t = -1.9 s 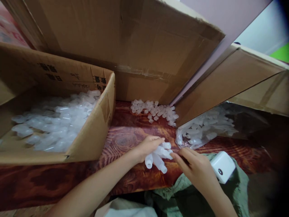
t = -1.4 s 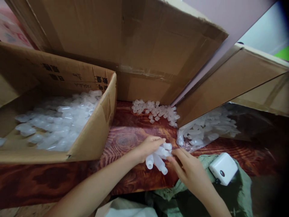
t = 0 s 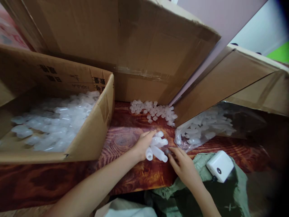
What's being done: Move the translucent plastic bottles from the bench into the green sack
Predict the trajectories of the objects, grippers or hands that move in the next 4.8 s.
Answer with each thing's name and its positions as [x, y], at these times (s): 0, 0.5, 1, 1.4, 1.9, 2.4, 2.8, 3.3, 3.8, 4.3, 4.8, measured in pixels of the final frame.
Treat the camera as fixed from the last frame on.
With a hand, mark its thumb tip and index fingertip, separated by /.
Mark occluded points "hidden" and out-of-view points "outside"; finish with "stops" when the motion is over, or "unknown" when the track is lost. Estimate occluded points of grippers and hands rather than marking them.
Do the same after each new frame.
bunch of translucent plastic bottles: [156, 148] [157, 147] [157, 148] [157, 148] [156, 145] [156, 145] [156, 146] [160, 149] [146, 132] [137, 124] [150, 137]
left hand: [156, 131]/[158, 133] [156, 130]/[157, 133] [157, 129]/[157, 135] [155, 128]/[156, 136] [153, 127]/[156, 133] [153, 126]/[155, 134] [153, 128]/[157, 133] [159, 134]/[162, 138] [143, 115]/[145, 120] [133, 115]/[136, 117] [148, 127]/[154, 129]
right hand: [170, 154]/[167, 150] [172, 167]/[171, 158] [173, 167]/[167, 156] [170, 161]/[168, 159] [171, 159]/[169, 162] [169, 160]/[167, 160] [165, 157]/[163, 158] [169, 147]/[163, 163] [160, 133]/[154, 140] [148, 123]/[150, 124] [182, 147]/[175, 147]

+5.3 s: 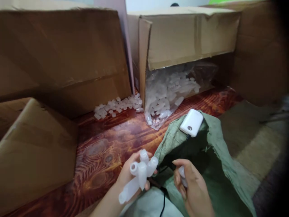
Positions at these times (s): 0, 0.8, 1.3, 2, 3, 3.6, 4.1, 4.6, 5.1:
bunch of translucent plastic bottles: [141, 172] [182, 208] [202, 199] [224, 209] [204, 196] [198, 196] [204, 185] [200, 169] [205, 168]
handful of small translucent caps: [182, 175] [197, 213] outside outside hidden hidden hidden [230, 211] [208, 198]
left hand: [143, 152]/[151, 155] [183, 182]/[180, 190] [201, 178]/[197, 181] [223, 189]/[216, 188] [204, 174]/[200, 179] [199, 173]/[194, 180] [203, 171]/[200, 170] [197, 157]/[194, 154] [199, 152]/[195, 149]
right hand: [183, 163]/[174, 163] outside/[192, 209] [212, 210]/[212, 201] [234, 214]/outside [217, 195]/[214, 207] [207, 197]/[206, 200] [213, 190]/[206, 197] [218, 193]/[213, 201] [209, 203]/[206, 190]

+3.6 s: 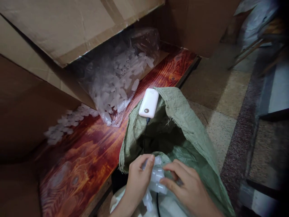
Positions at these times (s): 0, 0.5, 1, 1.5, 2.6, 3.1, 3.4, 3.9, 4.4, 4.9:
bunch of translucent plastic bottles: [155, 178] [156, 166] [148, 154] [150, 152] [152, 152] [159, 156] [178, 143] hidden hidden hidden
handful of small translucent caps: hidden hidden [184, 176] [158, 178] hidden hidden hidden hidden hidden hidden
left hand: [154, 156]/[156, 162] [153, 154]/[155, 152] [142, 144]/[143, 141] [138, 140]/[142, 137] [144, 140]/[147, 137] [153, 146]/[154, 142] [174, 132]/[167, 123] [167, 155]/[168, 157] [145, 142]/[147, 142] [111, 121]/[104, 115]
right hand: [162, 175]/[164, 177] [163, 169]/[163, 175] [173, 166]/[173, 172] [161, 182]/[155, 173] [163, 200]/[157, 172] [157, 179]/[157, 183] [176, 148]/[180, 141] [172, 174]/[172, 167] [161, 173]/[159, 173] [106, 96]/[108, 91]

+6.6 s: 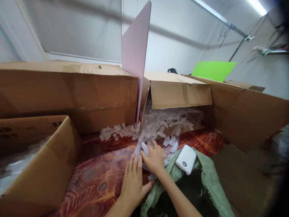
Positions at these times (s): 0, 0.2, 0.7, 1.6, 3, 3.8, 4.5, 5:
loose pile of translucent plastic bottles: [147, 154] [131, 158] [107, 157] [109, 163] [93, 161] stops
bunch of translucent plastic bottles: hidden hidden hidden hidden [82, 216] outside outside outside
left hand: [148, 179]/[142, 157] [131, 186]/[125, 165] [110, 170]/[102, 159] [131, 183]/[128, 166] [65, 206]/[82, 195] outside [64, 208]/[82, 207] [59, 214]/outside
right hand: [143, 152]/[145, 147] [127, 157]/[130, 151] [137, 139]/[138, 138] [131, 163]/[132, 156] outside/[82, 215] [80, 185]/[78, 174] [74, 206]/[75, 196] [91, 184]/[87, 172]

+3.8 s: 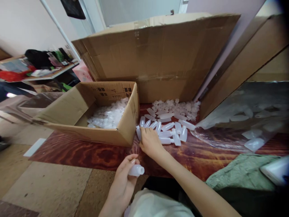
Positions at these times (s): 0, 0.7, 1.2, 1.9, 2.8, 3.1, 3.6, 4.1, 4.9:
bunch of translucent plastic bottles: [136, 171] [144, 177] [134, 174] [143, 170] [147, 162] [149, 163] [152, 161] [154, 160] [158, 170]
left hand: [137, 159]/[135, 156] [137, 149]/[148, 155] [137, 152]/[138, 156] [146, 154]/[149, 158] [146, 148]/[146, 151] [147, 148]/[148, 151] unknown
right hand: [143, 139]/[141, 131] [146, 152]/[145, 146] [150, 142]/[147, 133] [162, 155]/[154, 146] [172, 143]/[167, 137] [167, 133]/[163, 130] [160, 161]/[157, 160] [160, 166]/[156, 158] [169, 137]/[167, 132]

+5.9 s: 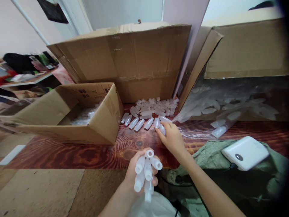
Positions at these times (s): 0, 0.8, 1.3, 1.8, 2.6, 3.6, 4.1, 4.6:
bunch of translucent plastic bottles: [146, 171] [139, 151] [141, 147] [142, 142] [137, 141] [136, 142] [138, 142] [139, 142]
handful of small translucent caps: hidden hidden hidden hidden hidden [164, 115] [170, 124] [176, 130]
left hand: [149, 151]/[151, 154] [136, 136]/[140, 140] [137, 136]/[144, 142] [138, 131]/[144, 143] [137, 127]/[141, 128] [137, 126]/[141, 130] [139, 127]/[142, 127] [141, 128]/[145, 128]
right hand: [159, 131]/[158, 127] [142, 171]/[135, 170] [140, 173]/[133, 171] [137, 163]/[131, 166] [163, 102]/[167, 101] [165, 106]/[164, 109] [172, 116]/[170, 116] [175, 122]/[174, 121]

